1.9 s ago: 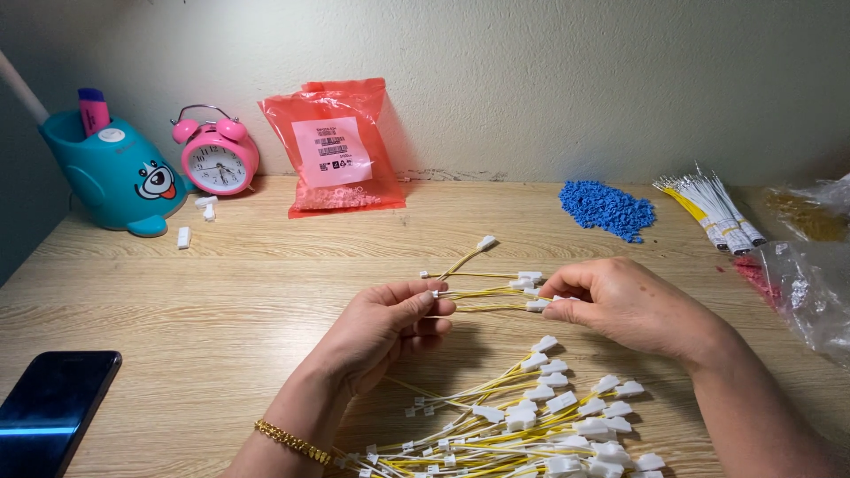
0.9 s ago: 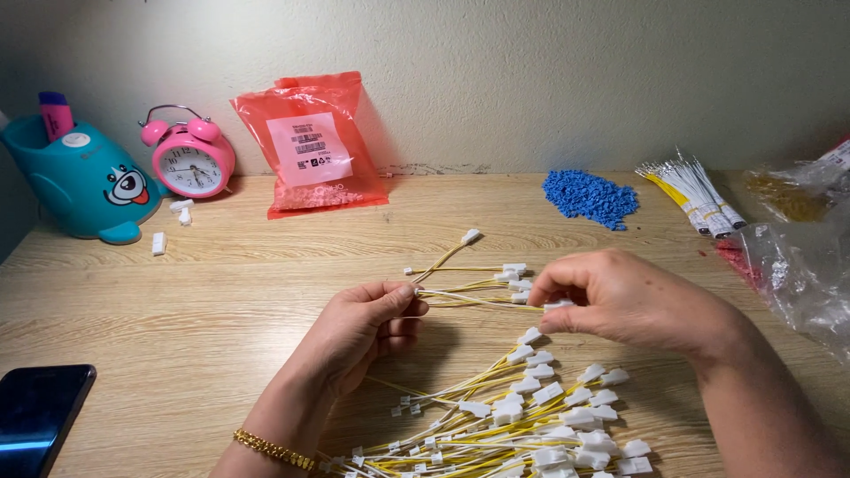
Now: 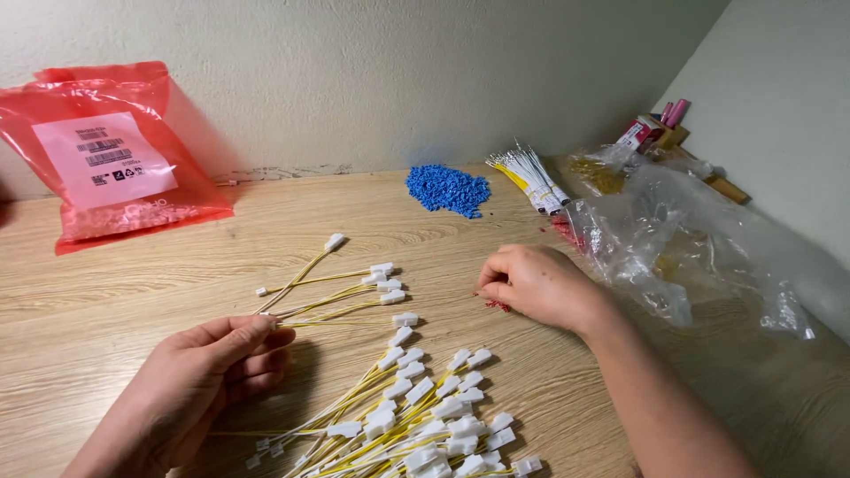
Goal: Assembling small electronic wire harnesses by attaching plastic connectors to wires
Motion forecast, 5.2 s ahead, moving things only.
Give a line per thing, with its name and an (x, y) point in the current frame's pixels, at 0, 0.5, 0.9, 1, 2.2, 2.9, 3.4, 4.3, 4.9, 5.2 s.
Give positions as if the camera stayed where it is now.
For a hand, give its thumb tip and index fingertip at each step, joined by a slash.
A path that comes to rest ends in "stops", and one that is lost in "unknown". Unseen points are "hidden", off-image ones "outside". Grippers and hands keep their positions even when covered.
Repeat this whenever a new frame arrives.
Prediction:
yellow-white wire harness with white connectors: (343, 323) (348, 324) (323, 319) (309, 320) hidden hidden hidden (318, 317) (359, 323) (359, 323)
yellow-white wire harness with white connectors: hidden hidden hidden hidden hidden hidden hidden hidden (315, 431) (330, 385)
left hand: (265, 322)/(281, 330) (272, 323)/(284, 333) (279, 316)/(284, 328) (279, 315)/(283, 327) (281, 314)/(297, 314) (283, 317)/(296, 319) (287, 314)/(291, 322) (282, 299)/(289, 302) (291, 310)/(296, 301) (281, 305)/(311, 325)
right hand: (482, 294)/(484, 294) (474, 285)/(482, 293) (337, 306)/(341, 300) (307, 308)/(302, 299) (282, 316)/(286, 307) (288, 315)/(285, 314) (292, 316)/(287, 314) (319, 313)/(310, 308) (342, 446)/(362, 426) (389, 356)/(392, 369)

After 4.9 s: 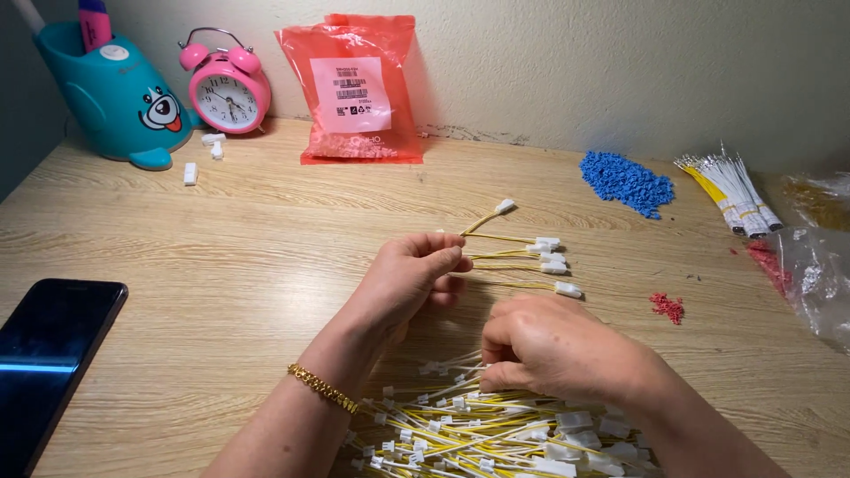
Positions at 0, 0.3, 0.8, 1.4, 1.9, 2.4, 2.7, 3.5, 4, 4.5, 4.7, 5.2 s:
yellow-white wire harness with white connectors: (462, 360) (488, 326) (544, 259) (544, 248) (537, 249) (510, 261) (514, 264) (520, 265) (487, 274) (502, 275) stops
tiny red plastic clip: hidden hidden hidden hidden hidden hidden hidden (633, 268) (560, 272) (480, 275) stops
left hand: (462, 252)/(466, 246) (465, 243)/(480, 270) (477, 271)/(479, 259) (467, 257)/(475, 250) (458, 276)/(467, 276) (458, 278)/(462, 288) (459, 281)/(463, 286) (475, 280)/(472, 293) (477, 278)/(479, 290) (470, 278)/(478, 285) (469, 276)/(476, 283) (469, 278)/(474, 289)
right hand: (484, 381)/(504, 372) (551, 318)/(546, 331) (606, 258)/(608, 276) (596, 254)/(596, 246) (583, 246)/(589, 237) (644, 293)/(641, 291) (641, 303)/(645, 304) (633, 273)/(635, 272) (489, 268)/(482, 274) (489, 274)/(489, 274) (477, 271)/(476, 261) (473, 275)/(467, 248)

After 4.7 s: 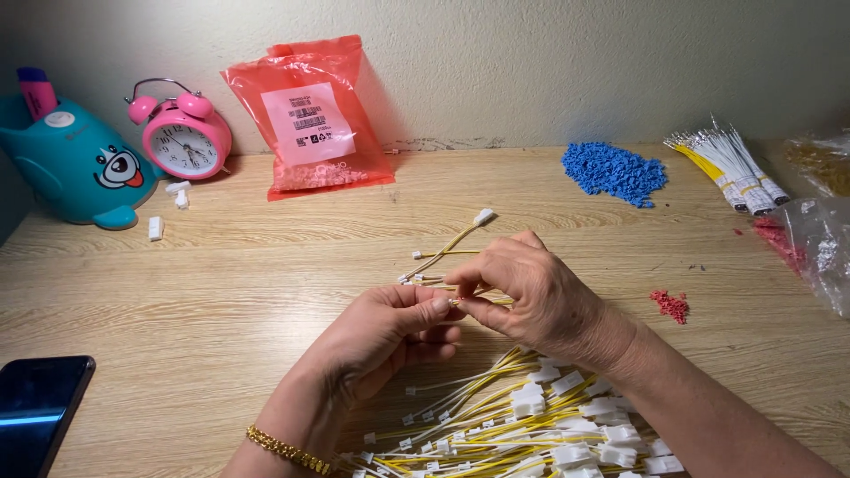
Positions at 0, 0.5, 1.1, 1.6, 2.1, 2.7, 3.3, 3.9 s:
yellow-white wire harness with white connectors: (481, 297) (481, 300) (482, 300) (483, 296) (487, 299) (487, 298) (460, 297) (460, 297)

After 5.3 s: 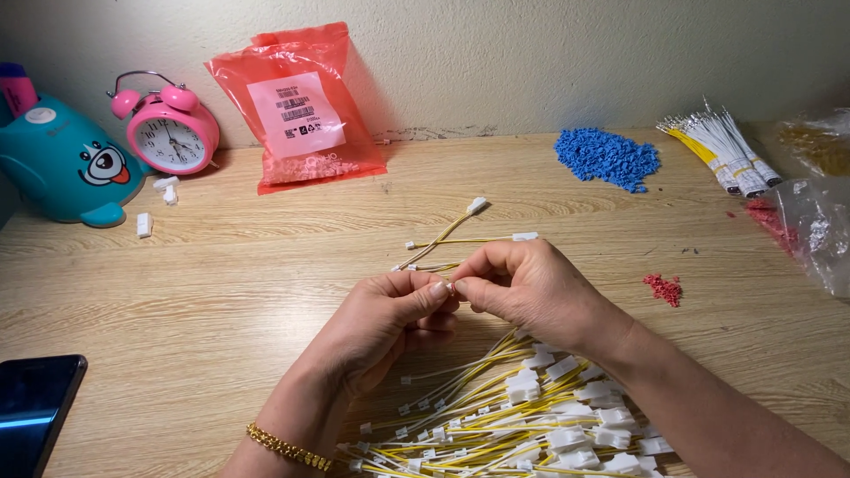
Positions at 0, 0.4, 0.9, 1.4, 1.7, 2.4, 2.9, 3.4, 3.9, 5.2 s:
yellow-white wire harness with white connectors: (454, 287) (473, 285) (468, 279) hidden hidden hidden hidden hidden hidden hidden
yellow-white wire harness with white connectors: (465, 365) (465, 365) (462, 366) (470, 300) (481, 292) (477, 289) (475, 290) (480, 288) (483, 289) (463, 279)
yellow-white wire harness with white connectors: (471, 240) (471, 240) (471, 240) (471, 240) (471, 240) (471, 240) (466, 228) (458, 229) stops
left hand: (447, 281)/(449, 292) (446, 284)/(445, 291) (431, 268)/(422, 263) (420, 250)/(445, 278) (428, 256)/(447, 280) (438, 290)/(433, 298) (420, 288)/(423, 300) (419, 286)/(423, 298) (423, 288)/(426, 302) (429, 280)/(438, 289)
right hand: (460, 290)/(450, 284) (453, 290)/(441, 286) (474, 368)/(488, 362) (498, 308)/(513, 319) (507, 299)/(519, 310) (508, 295)/(521, 303) (543, 251)/(537, 247) (645, 276)/(647, 276) (643, 265)/(646, 272) (440, 279)/(442, 281)

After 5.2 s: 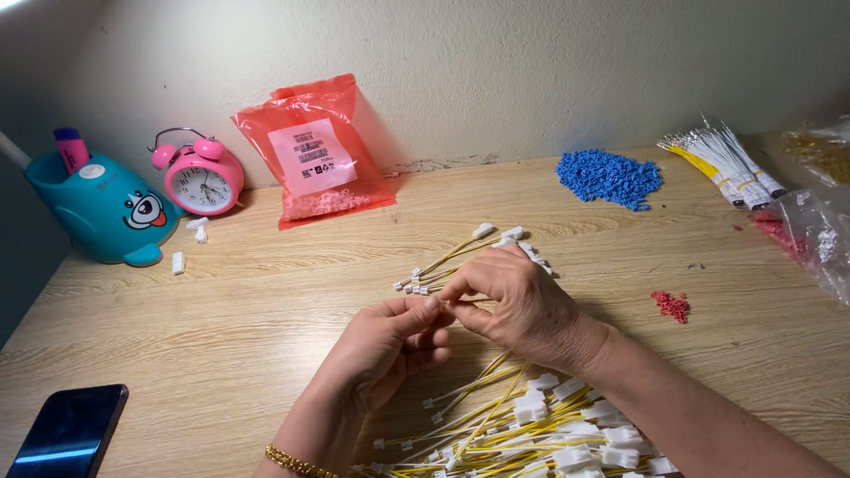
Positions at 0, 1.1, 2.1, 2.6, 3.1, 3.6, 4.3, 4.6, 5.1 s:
yellow-white wire harness with white connectors: hidden hidden hidden hidden (477, 382) (476, 380) (494, 313) (493, 312) (482, 304)
left hand: (436, 304)/(445, 312) (436, 300)/(445, 311) (439, 301)/(446, 313) (441, 296)/(448, 305) (442, 287)/(446, 303) (433, 288)/(427, 282) (449, 305)/(454, 302) (449, 302)/(453, 295) (422, 282)/(427, 292)
right hand: (445, 302)/(446, 304) (445, 302)/(446, 298) (444, 309)/(440, 305) (457, 294)/(447, 298) (450, 294)/(441, 294) (494, 377)/(511, 371) (522, 321)/(533, 327) (527, 324)/(529, 330) (534, 349)/(542, 336)

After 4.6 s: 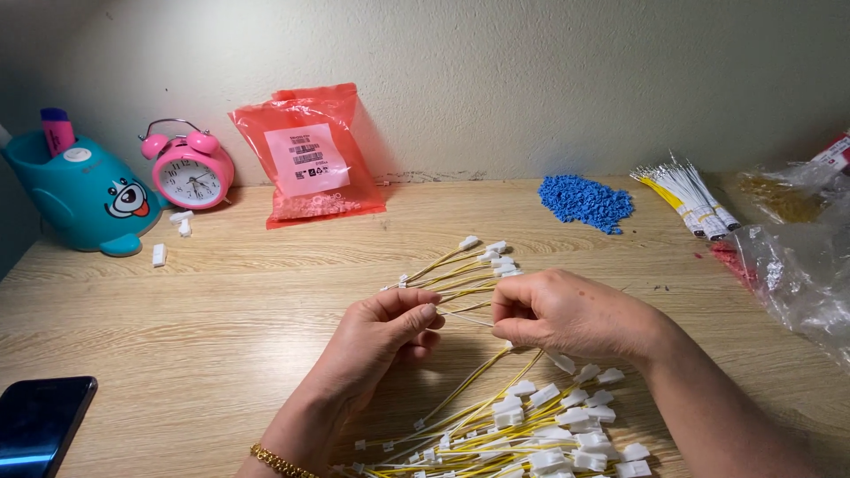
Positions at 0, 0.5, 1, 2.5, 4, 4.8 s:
yellow-white wire harness with white connectors: (478, 320) (468, 312) (464, 284) (471, 281) (475, 307) (487, 319)
left hand: (435, 309)/(439, 303) (410, 288)/(414, 298) (403, 283)/(406, 294) (405, 286)/(411, 302) (408, 293)/(417, 302) (427, 302)/(427, 314)
right hand: (509, 333)/(511, 339) (514, 357)/(521, 346) (529, 283)/(534, 300) (535, 281)/(533, 272) (613, 301)/(621, 307) (632, 311)/(634, 325)

